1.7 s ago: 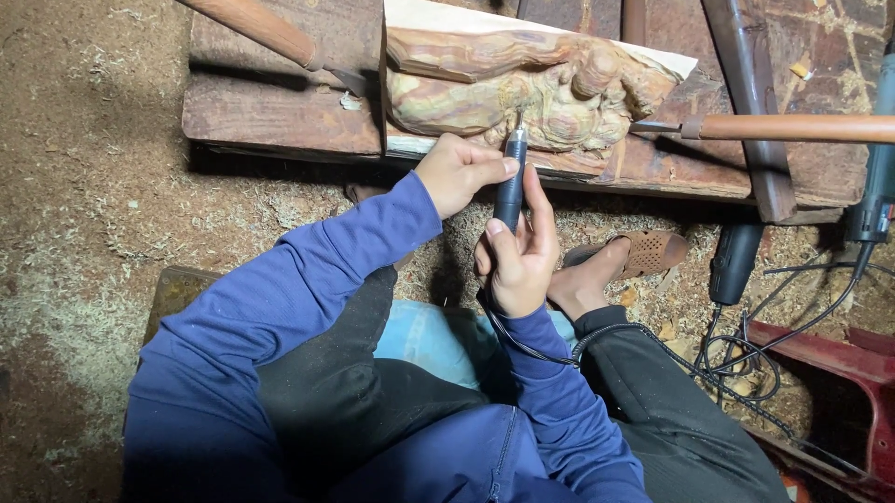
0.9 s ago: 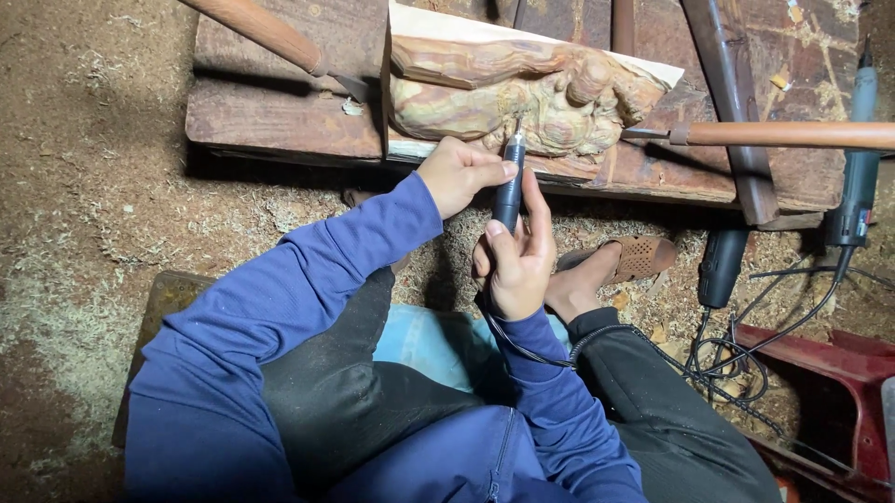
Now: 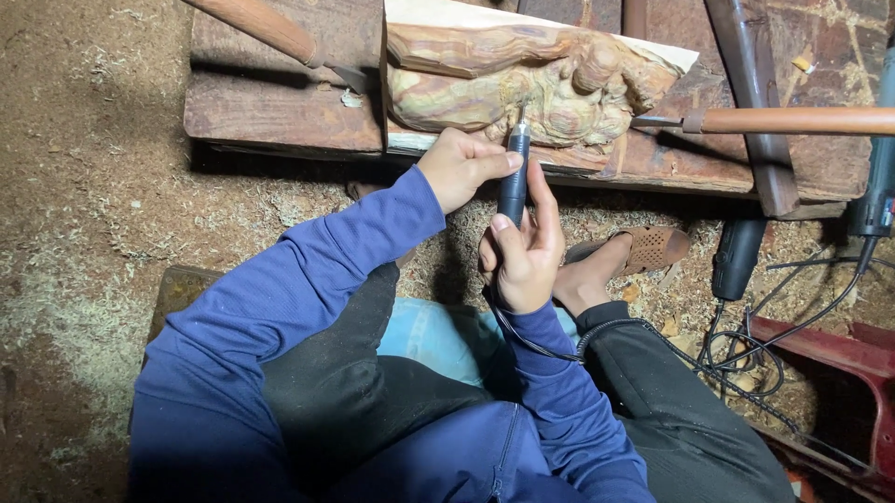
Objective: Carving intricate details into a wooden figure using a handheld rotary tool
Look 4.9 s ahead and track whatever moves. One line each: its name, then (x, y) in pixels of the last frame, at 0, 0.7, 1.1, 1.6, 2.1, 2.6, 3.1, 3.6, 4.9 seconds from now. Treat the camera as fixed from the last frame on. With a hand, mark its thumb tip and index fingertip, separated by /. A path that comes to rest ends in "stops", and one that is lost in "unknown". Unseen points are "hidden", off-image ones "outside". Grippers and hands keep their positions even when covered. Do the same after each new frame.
slim dark rotary carving handpiece: (513, 179) (517, 180) (520, 177) (511, 208) (510, 182) (509, 180) (520, 191) (524, 182) (542, 202)
left hand: (522, 164)/(520, 172) (524, 167)/(523, 171) (534, 164)/(531, 160) (520, 192)/(526, 189) (515, 165)/(521, 174) (511, 161)/(516, 172) (527, 175)/(532, 181) (519, 165)/(528, 167) (555, 179)/(567, 178)
right hand: (498, 219)/(541, 165) (504, 223)/(543, 169) (509, 217)/(549, 163) (498, 253)/(532, 191) (495, 223)/(535, 167) (495, 224)/(532, 166) (506, 235)/(544, 177) (510, 223)/(550, 167) (518, 234)/(551, 183)

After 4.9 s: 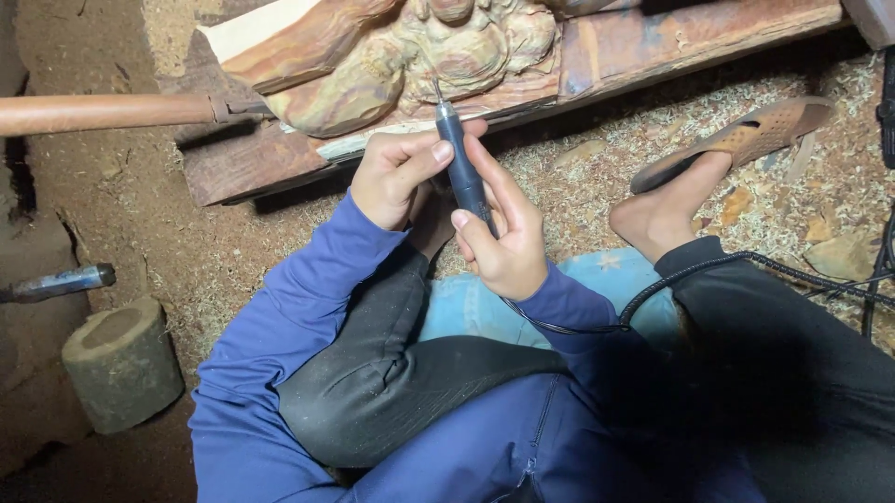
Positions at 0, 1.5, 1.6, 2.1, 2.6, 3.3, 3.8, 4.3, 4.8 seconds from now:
slim dark rotary carving handpiece: (463, 170) (504, 164) (498, 167) (458, 164) (470, 170) (442, 172) stops
left hand: (456, 143)/(474, 134) (508, 147)/(517, 142) (501, 148)/(510, 145) (450, 144)/(464, 136) (467, 155)/(478, 154) (437, 145)/(446, 152) (437, 139)/(446, 147) (437, 142)/(445, 152) (440, 146)/(446, 156)
right hand: (459, 210)/(474, 141) (494, 203)/(515, 145) (490, 202)/(508, 145) (464, 199)/(468, 142) (470, 205)/(479, 149) (439, 220)/(434, 146) stops

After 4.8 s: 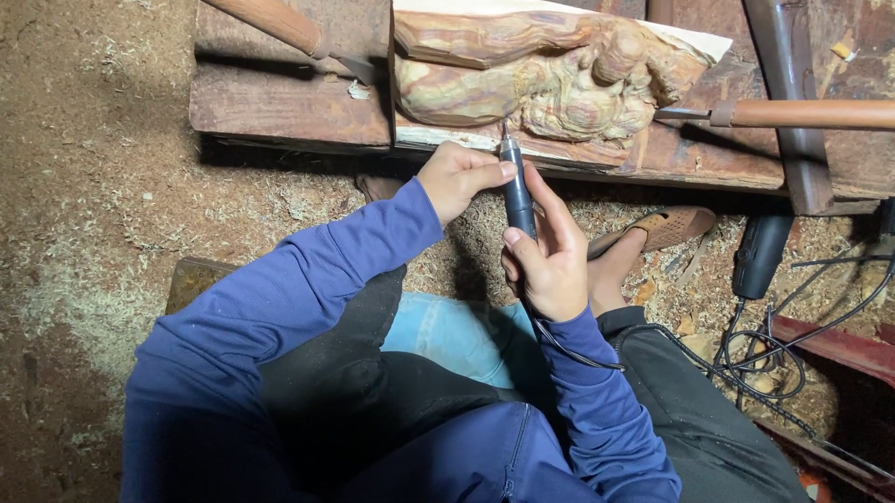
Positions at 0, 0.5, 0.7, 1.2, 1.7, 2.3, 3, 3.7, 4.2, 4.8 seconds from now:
slim dark rotary carving handpiece: (516, 190) (515, 193) (518, 196) (518, 197) (515, 187) (313, 285) (504, 226) (596, 199) (591, 203) (580, 198)
left hand: (509, 169)/(510, 179) (514, 172)/(514, 184) (524, 175)/(527, 186) (523, 178)/(525, 187) (510, 165)/(514, 176) (284, 276)/(307, 257) (505, 209)/(495, 224) (592, 178)/(593, 191) (598, 179)/(597, 192) (588, 173)/(588, 190)
right hand: (509, 229)/(532, 168) (507, 229)/(532, 164) (507, 232)/(536, 166) (510, 234)/(537, 168) (507, 225)/(533, 165) (327, 321)/(307, 261) (492, 258)/(510, 204) (582, 221)/(616, 181) (576, 227)/(606, 186) (566, 223)/(595, 182)

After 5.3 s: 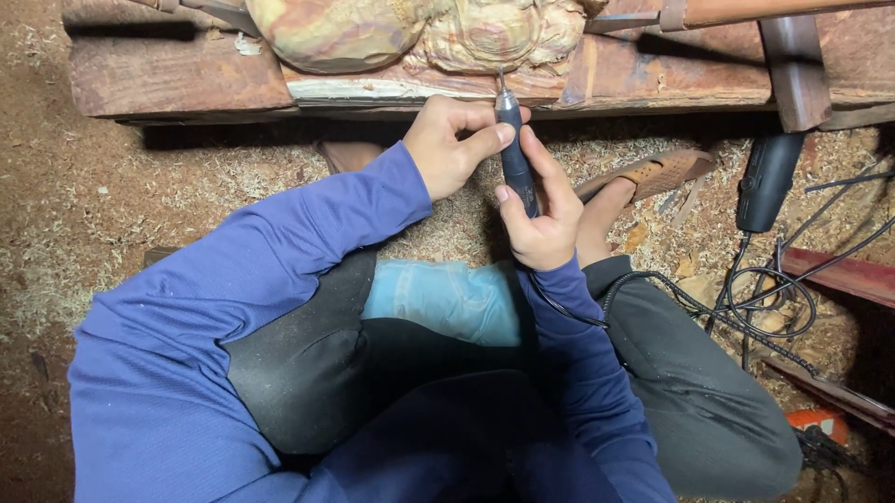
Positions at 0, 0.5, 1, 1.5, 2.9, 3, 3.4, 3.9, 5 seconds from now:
left hand: (517, 127)/(521, 142) (497, 133)/(515, 134) (498, 133)/(513, 137) (496, 133)/(509, 140) (504, 133)/(519, 125) (507, 129)/(511, 146) (514, 124)/(515, 148) (515, 123)/(513, 148) (505, 132)/(511, 145)

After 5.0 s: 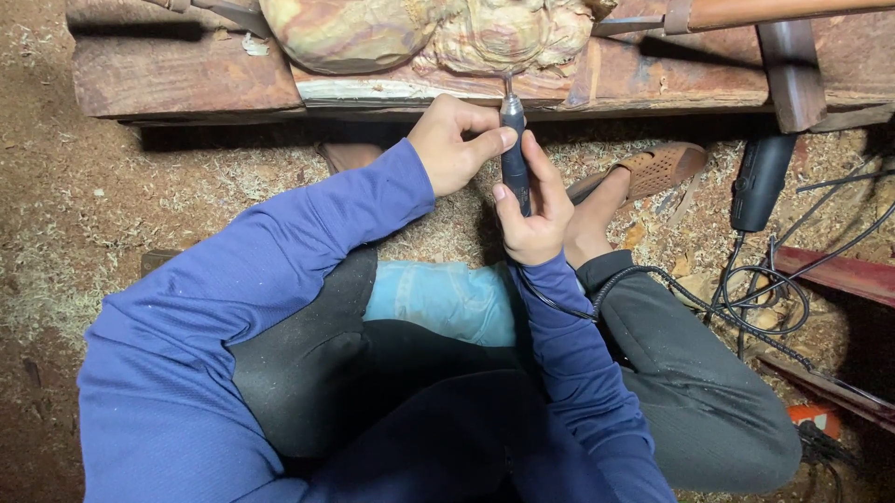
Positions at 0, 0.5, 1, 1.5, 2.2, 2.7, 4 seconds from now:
slim dark rotary carving handpiece: (513, 155) (506, 155) (517, 156) (514, 154) (500, 152) (496, 152) (488, 149)
left hand: (512, 134)/(518, 147) (509, 131)/(516, 143) (516, 134)/(520, 145) (513, 133)/(520, 143) (495, 133)/(504, 136) (492, 132)/(498, 141) (487, 131)/(494, 138)
right hand: (502, 184)/(535, 140) (495, 183)/(525, 138) (504, 182)/(533, 139) (503, 184)/(534, 139) (491, 180)/(518, 135) (487, 181)/(514, 137) (479, 177)/(502, 130)

